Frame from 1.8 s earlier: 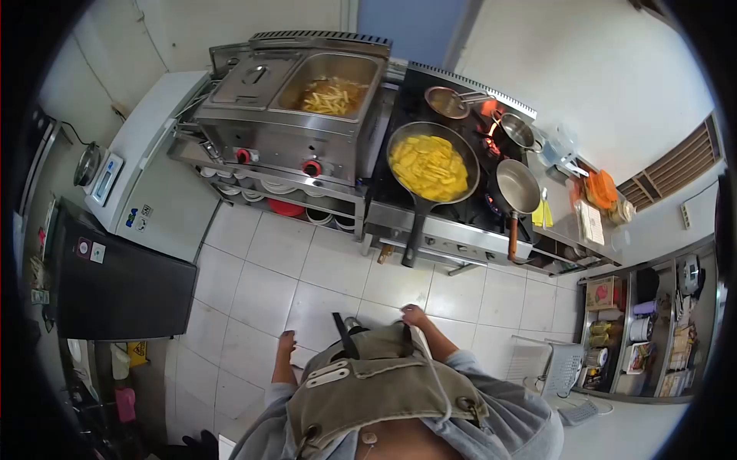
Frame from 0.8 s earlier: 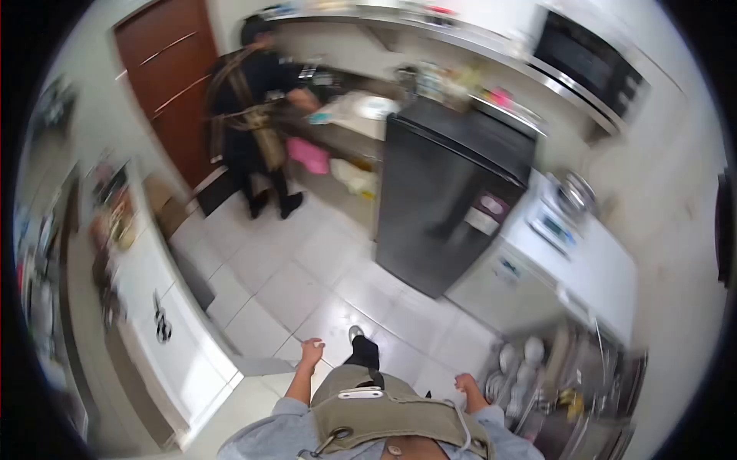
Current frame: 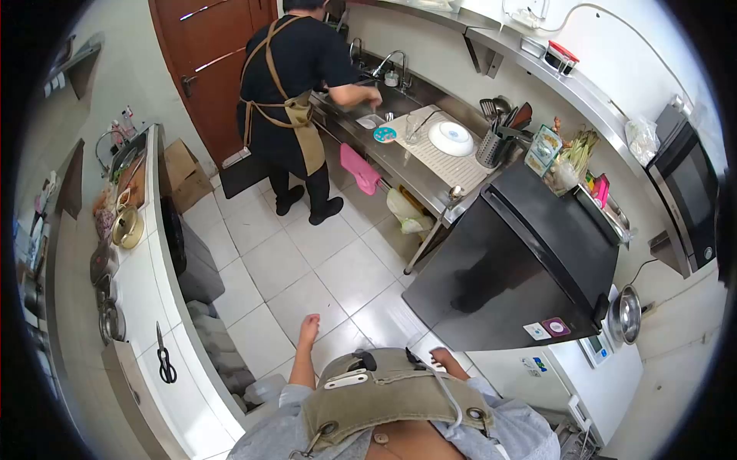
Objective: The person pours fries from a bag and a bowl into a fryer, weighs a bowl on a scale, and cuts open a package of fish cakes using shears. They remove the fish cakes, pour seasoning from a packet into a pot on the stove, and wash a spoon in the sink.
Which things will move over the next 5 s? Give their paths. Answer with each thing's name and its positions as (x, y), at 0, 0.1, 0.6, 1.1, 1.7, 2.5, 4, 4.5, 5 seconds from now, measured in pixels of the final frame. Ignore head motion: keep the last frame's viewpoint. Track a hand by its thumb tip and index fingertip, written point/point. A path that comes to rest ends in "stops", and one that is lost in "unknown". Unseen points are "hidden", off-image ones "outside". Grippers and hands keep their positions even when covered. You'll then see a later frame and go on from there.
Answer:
black-handled kitchen shears: (165, 359) (165, 359) (165, 359) (165, 359) (165, 359) (165, 359) (108, 376) (111, 375) (118, 385)
left hand: (315, 319)/(316, 317) (325, 327)/(326, 327) (336, 372)/(335, 373) (345, 363)/(345, 364) (342, 371)/(343, 372) (325, 389)/(327, 387) (119, 382)/(110, 388) (119, 382)/(112, 389) (193, 433)/(187, 441)
right hand: (429, 351)/(427, 355) (433, 357)/(432, 360) (438, 350)/(437, 351) (431, 339)/(433, 342) (436, 349)/(438, 351) (428, 340)/(429, 339) (259, 302)/(262, 302) (273, 294)/(275, 294) (237, 262)/(232, 257)

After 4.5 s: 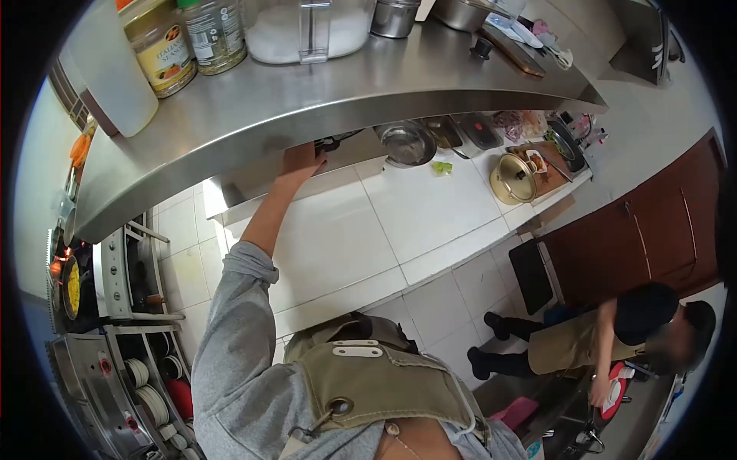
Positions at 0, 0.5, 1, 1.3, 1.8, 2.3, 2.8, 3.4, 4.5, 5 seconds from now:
black-handled kitchen shears: (334, 141) (320, 149) (320, 149) (320, 149) (320, 149) (320, 149) (320, 149) (320, 149) hidden hidden
left hand: (324, 155)/(313, 137) (260, 284)/(247, 272) (234, 321)/(219, 311) (225, 330)/(208, 320) (229, 316)/(213, 305) (233, 325)/(218, 315) (218, 365)/(202, 360) (236, 373)/(229, 367) (144, 364)/(147, 367) (130, 357)/(135, 363)
right hand: (412, 349)/(411, 348) (454, 330)/(460, 324) (464, 191)/(462, 169) (452, 185)/(450, 171) (452, 182)/(450, 167) (447, 180)/(446, 166) (449, 211)/(460, 191) (290, 373)/(284, 361) (111, 280)/(114, 280) (83, 293)/(89, 298)

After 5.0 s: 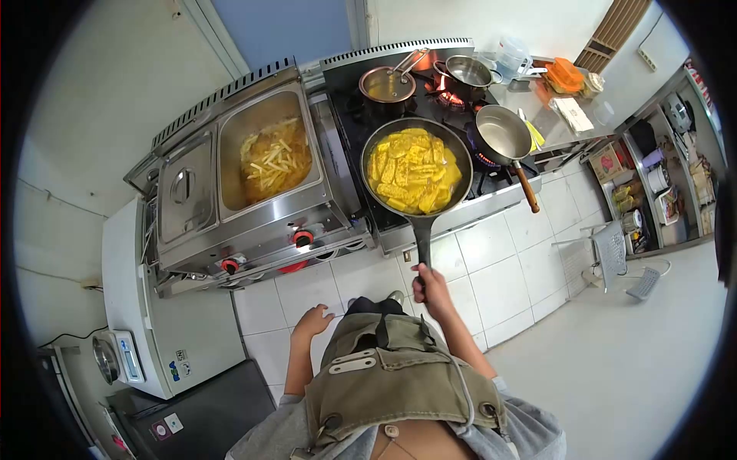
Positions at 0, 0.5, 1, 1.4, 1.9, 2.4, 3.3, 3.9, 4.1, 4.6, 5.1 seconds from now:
wire mesh skimmer: hidden hidden hidden hidden hidden (146, 214) (142, 201) (169, 197) (167, 194) (138, 202) (118, 167)
left hand: (334, 315)/(326, 308) (347, 319)/(338, 314) (343, 323)/(340, 328) (342, 319)/(341, 326) (236, 327)/(236, 321) (135, 282)/(136, 276) (126, 214)/(126, 215) (154, 218)/(156, 216) (158, 218)/(157, 213) (126, 209)/(129, 213) (126, 239)/(131, 221)
right hand: (423, 264)/(414, 270) (423, 253)/(415, 260) (446, 247)/(436, 254) (440, 250)/(434, 256) (504, 230)/(511, 222) (326, 218)/(347, 208) (276, 282)/(284, 277) (257, 266)/(257, 255) (267, 285)/(268, 275) (260, 271)/(262, 259) (138, 254)/(138, 226)

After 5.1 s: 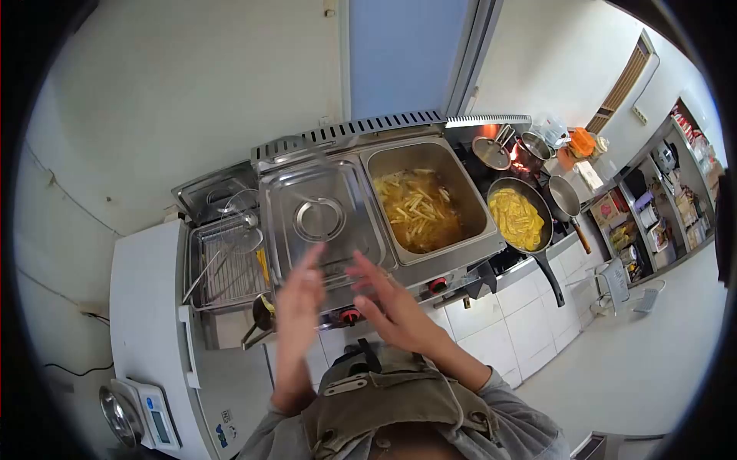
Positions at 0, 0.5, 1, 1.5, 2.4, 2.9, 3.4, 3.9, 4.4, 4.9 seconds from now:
wire mesh skimmer: (295, 161) (423, 183) (433, 215) (420, 203) (219, 205) hidden hidden hidden hidden hidden
left hand: (315, 277)/(314, 249) (455, 333)/(459, 294) (380, 350)/(380, 321) (367, 355)/(360, 326) outside unknown
right hand: (363, 300)/(363, 259) (466, 202)/(467, 209) (465, 213)/(470, 210) (453, 197)/(459, 198) (232, 183)/(244, 176) unknown

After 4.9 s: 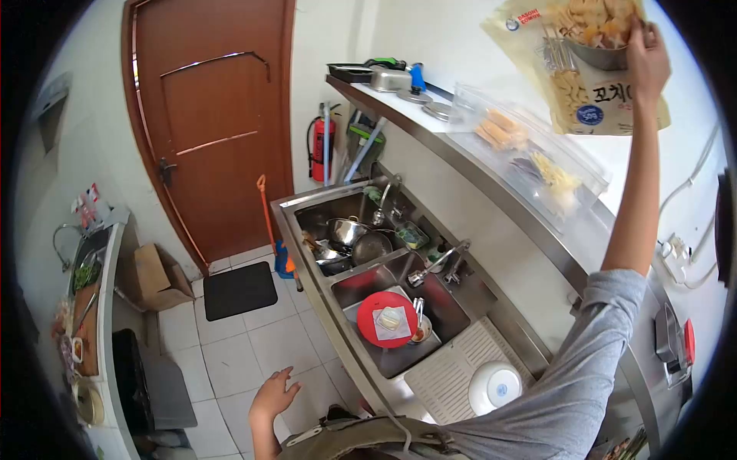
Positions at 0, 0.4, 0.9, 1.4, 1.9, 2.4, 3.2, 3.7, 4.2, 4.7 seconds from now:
fish cake package: (585, 63) (152, 397) hidden hidden hidden hidden hidden hidden hidden hidden

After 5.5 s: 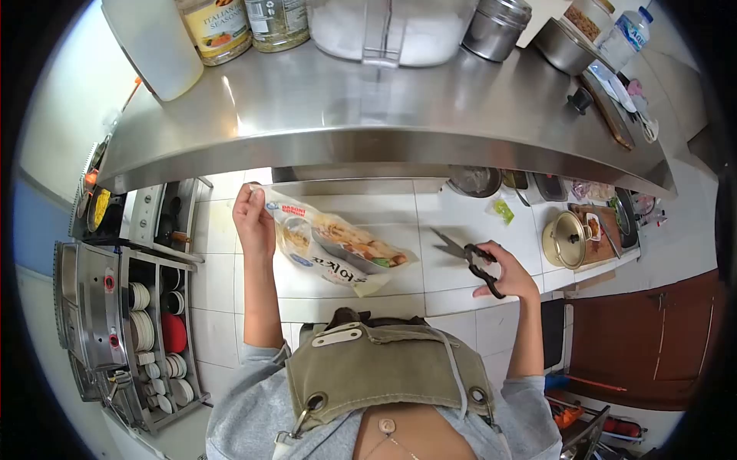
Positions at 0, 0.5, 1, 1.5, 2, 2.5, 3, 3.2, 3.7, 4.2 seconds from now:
black-handled kitchen shears: (470, 256) (449, 264) (441, 259) (429, 256) (418, 251) (414, 247) (402, 256) (387, 253) (376, 255) (365, 259)
fish cake package: (336, 245) (335, 244) (333, 245) (334, 248) (336, 250) (336, 254) (332, 264) (324, 264) (315, 258) (322, 262)
left hand: (258, 190)/(260, 189) (254, 191)/(254, 188) (250, 197)/(251, 195) (253, 196)/(256, 196) (254, 202)/(258, 199) (252, 209)/(253, 212) (243, 224)/(249, 224) (240, 224)/(244, 221) (226, 229)/(227, 221) (231, 227)/(233, 223)
right hand: (473, 297)/(476, 249) (457, 297)/(467, 261) (451, 294)/(463, 258) (439, 294)/(450, 252) (428, 289)/(438, 243) (428, 286)/(438, 243) (417, 294)/(419, 245) (404, 289)/(407, 239) (400, 297)/(400, 239) (393, 294)/(393, 247)

